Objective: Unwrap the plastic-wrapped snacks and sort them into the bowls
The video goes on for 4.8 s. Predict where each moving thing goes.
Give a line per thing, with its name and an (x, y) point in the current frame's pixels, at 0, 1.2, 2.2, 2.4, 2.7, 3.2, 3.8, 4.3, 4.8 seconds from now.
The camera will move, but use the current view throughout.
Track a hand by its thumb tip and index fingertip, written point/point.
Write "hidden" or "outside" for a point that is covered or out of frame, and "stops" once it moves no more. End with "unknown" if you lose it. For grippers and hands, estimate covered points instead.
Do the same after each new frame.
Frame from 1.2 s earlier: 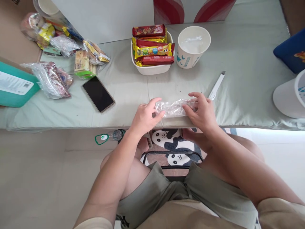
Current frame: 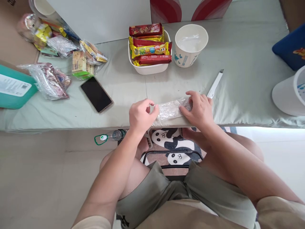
small crumpled clear plastic wrap: (172, 109) (178, 114) (174, 106) (175, 108) (175, 112) (175, 110) (195, 31) hidden hidden
left hand: (157, 108)/(157, 110) (162, 122)/(169, 102) (174, 115)/(164, 113) (173, 114)/(161, 113) (173, 109)/(162, 104) (172, 107)/(165, 100) (175, 94)/(172, 92) (174, 96)/(172, 93) (160, 93)/(159, 90)
right hand: (181, 106)/(184, 95) (179, 113)/(181, 113) (174, 114)/(182, 117) (176, 112)/(184, 102) (174, 114)/(180, 99) (175, 112)/(178, 107) (193, 36)/(188, 38) (175, 60)/(183, 60) (195, 70)/(199, 53)

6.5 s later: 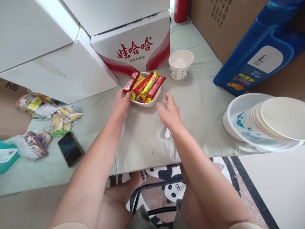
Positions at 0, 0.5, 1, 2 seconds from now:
white tub of red and yellow snack bars: (145, 89) (181, 82) (192, 63) (197, 54)
left hand: (132, 91)/(130, 89) (173, 97)/(167, 86) (189, 77)/(182, 71) (116, 123)/(116, 120)
right hand: (157, 103)/(162, 93) (179, 96)/(194, 86) (199, 88)/(198, 84) (155, 109)/(154, 103)

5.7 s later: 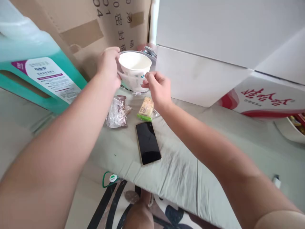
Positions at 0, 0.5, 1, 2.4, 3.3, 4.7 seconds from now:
white paper cup with teal print: (135, 70) (238, 161) (263, 162) (262, 159) (257, 155) (245, 146)
clear plastic bowl: (135, 72) (244, 159) (263, 163) (257, 158) (284, 156) (284, 156)
plastic-wrapped dark red snack bundle: (117, 112) (117, 112) (122, 110) (184, 115) stops
right hand: (144, 72)/(144, 80) (277, 189)/(273, 197) unknown

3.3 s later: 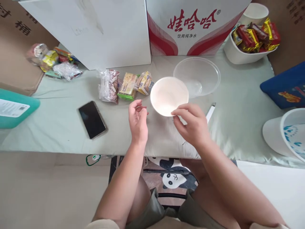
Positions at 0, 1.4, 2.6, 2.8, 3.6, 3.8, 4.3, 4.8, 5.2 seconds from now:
bundle of yellow and blue-white snack packets: (144, 83) (144, 83) (132, 92) (138, 97) (169, 121) (169, 118) (173, 118) (166, 116) (153, 112)
white utility knife: (211, 113) (211, 113) (214, 115) (236, 111) (186, 115) (202, 116) (213, 139) (184, 144) (175, 150)
left hand: (145, 109)/(143, 103) (146, 107)/(144, 95) (139, 98)/(126, 89) unknown
right hand: (177, 114)/(172, 116) (218, 112)/(219, 107) (210, 114)/(213, 114) (234, 108)/(239, 107) (180, 129)/(178, 128) (202, 125)/(194, 122) (198, 131)/(196, 129) (177, 139)/(176, 142) (169, 145)/(167, 151)

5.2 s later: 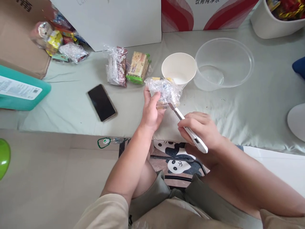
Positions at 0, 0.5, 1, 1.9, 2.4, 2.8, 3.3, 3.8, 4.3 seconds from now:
bundle of yellow and blue-white snack packets: (164, 92) (163, 94) (179, 104) (178, 106) (173, 101) (182, 112) (193, 115) (189, 115) (186, 114)
white utility knife: (189, 129) (210, 112) (223, 100) stops
large clear plastic wrap sheet: hidden hidden hidden (194, 92) (175, 126) (177, 137) (179, 136) (176, 134) (177, 113)
left hand: (158, 89)/(153, 81) (154, 93)/(155, 82) (180, 109)/(178, 91) (174, 110)/(176, 96) (171, 94)/(166, 91) (180, 106)/(174, 99) (188, 110)/(174, 118) (186, 109)/(174, 119) (160, 79)/(153, 104)
right hand: (181, 125)/(180, 131) (212, 115)/(212, 113) (200, 105)/(201, 99) (212, 108)/(217, 101) (188, 141)/(188, 145) (194, 113)/(198, 110) (193, 114)/(200, 102) (187, 114)/(194, 102) (200, 105)/(182, 107)

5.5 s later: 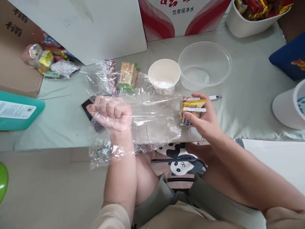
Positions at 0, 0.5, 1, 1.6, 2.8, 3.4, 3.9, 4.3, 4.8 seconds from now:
bundle of yellow and blue-white snack packets: (193, 110) (236, 82) (208, 69) stops
large clear plastic wrap sheet: (133, 118) (143, 114) (147, 118) (148, 116) (152, 128) (154, 128) (150, 127) (153, 133) (159, 127)
left hand: (97, 101)/(105, 114) (108, 87)/(113, 109) (120, 101)/(119, 109) (114, 91)/(119, 112) (141, 117)/(143, 105) (132, 113)/(125, 104) (129, 124)/(118, 113) (139, 121)/(128, 111) (138, 114)/(134, 105)
right hand: (183, 113)/(191, 97) (230, 82)/(255, 63) unknown

